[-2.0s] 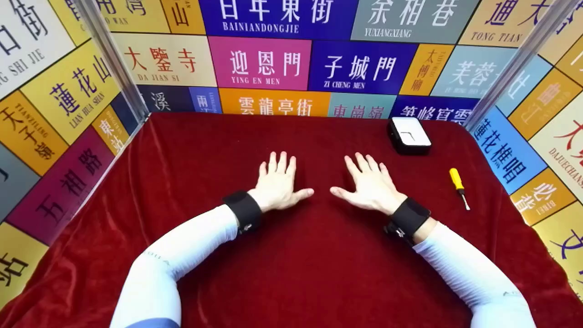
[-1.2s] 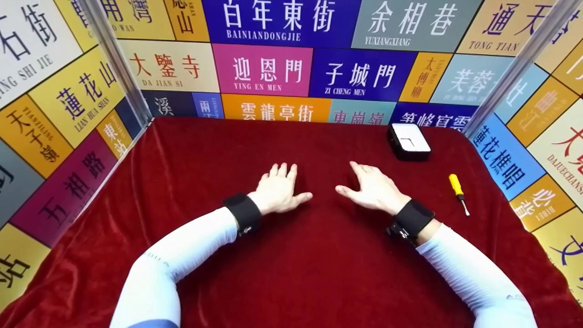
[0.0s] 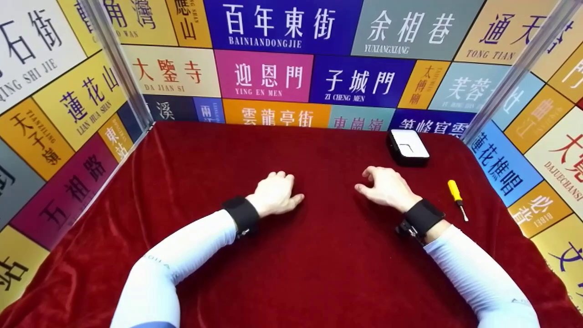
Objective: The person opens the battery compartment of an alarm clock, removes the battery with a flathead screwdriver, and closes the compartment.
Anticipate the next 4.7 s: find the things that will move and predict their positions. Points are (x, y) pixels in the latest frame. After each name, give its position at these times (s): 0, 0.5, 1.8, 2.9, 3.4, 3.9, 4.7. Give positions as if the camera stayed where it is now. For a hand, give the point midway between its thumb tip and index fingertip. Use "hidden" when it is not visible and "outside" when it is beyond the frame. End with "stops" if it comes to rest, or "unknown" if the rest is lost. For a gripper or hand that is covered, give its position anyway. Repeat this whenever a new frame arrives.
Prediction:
right hand: (366, 178) (377, 173) (414, 155) (425, 149) (419, 151) (419, 151) (419, 142)

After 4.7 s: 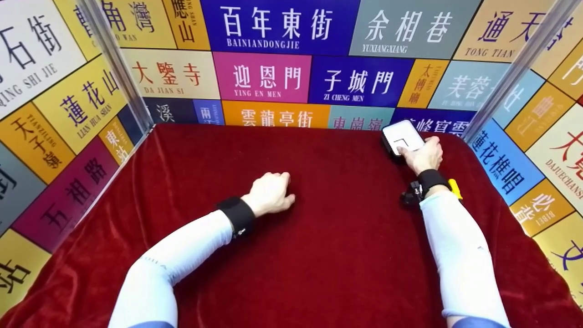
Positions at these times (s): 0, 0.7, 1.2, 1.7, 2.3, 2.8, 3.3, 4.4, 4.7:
black alarm clock with white face: (403, 139) (402, 142) (400, 141) (396, 141) (389, 140) (376, 139) (361, 143) (328, 162) (324, 166)
left hand: (294, 186) (294, 184) (295, 184) (293, 184) (298, 181) (307, 174) (313, 165) (310, 150) (310, 151)
right hand: (418, 142) (423, 141) (422, 136) (421, 133) (415, 130) (402, 128) (387, 130) (353, 141) (347, 146)

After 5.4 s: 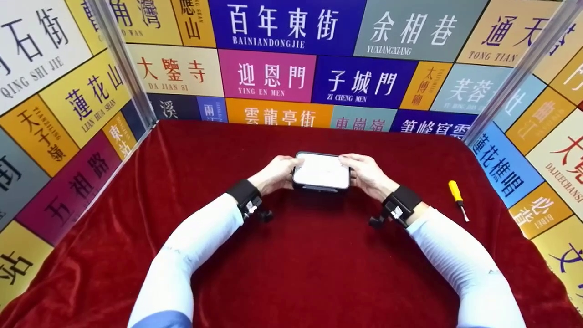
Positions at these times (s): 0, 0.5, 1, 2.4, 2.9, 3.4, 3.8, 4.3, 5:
black alarm clock with white face: (322, 173) (321, 175) (318, 175) (315, 179) (317, 181) (318, 178) (314, 184) stops
right hand: (344, 155) (342, 159) (337, 176) (338, 182) (338, 181) (337, 181) (336, 187) (334, 173) (332, 181)

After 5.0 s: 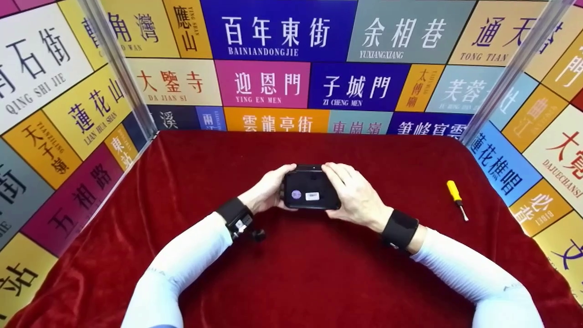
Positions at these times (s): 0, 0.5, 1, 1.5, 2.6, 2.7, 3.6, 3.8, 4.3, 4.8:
black alarm clock with white face: (312, 188) (314, 191) (317, 192) (318, 195) (320, 196) stops
small black battery cover: (312, 179) (314, 180) (315, 183) (314, 187) (316, 188) (316, 188) (313, 192) stops
left hand: (306, 169) (312, 174) (314, 188) (315, 194) (315, 196) stops

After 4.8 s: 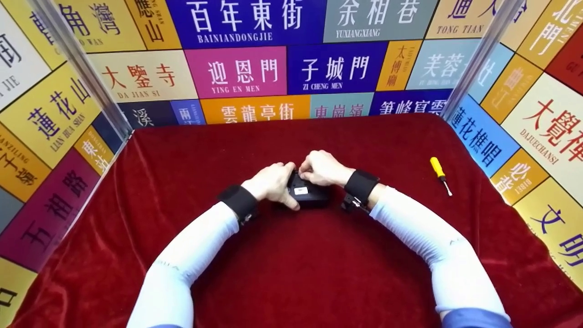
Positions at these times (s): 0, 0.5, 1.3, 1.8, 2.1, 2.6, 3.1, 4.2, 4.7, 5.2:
small black battery cover: (300, 180) (300, 180) (301, 179) (303, 175) (310, 169) (329, 160) (342, 154) (368, 161) (374, 167) (376, 168)
right hand: (307, 173) (308, 173) (307, 172) (309, 167) (317, 161) (337, 152) (350, 148) (377, 156) (382, 161) (384, 162)

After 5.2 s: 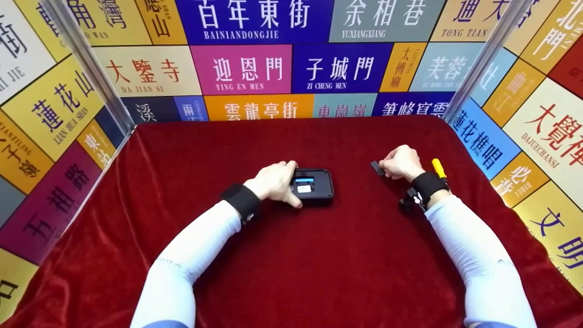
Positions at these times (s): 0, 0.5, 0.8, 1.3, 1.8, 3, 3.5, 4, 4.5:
yellow-handled flathead screwdriver: (442, 174) (442, 174) (442, 174) (442, 174) (442, 174) hidden hidden hidden (436, 153)
right hand: (387, 162) (387, 164) (387, 163) (390, 158) (401, 152) (437, 154) (441, 157) (443, 157) (442, 152)

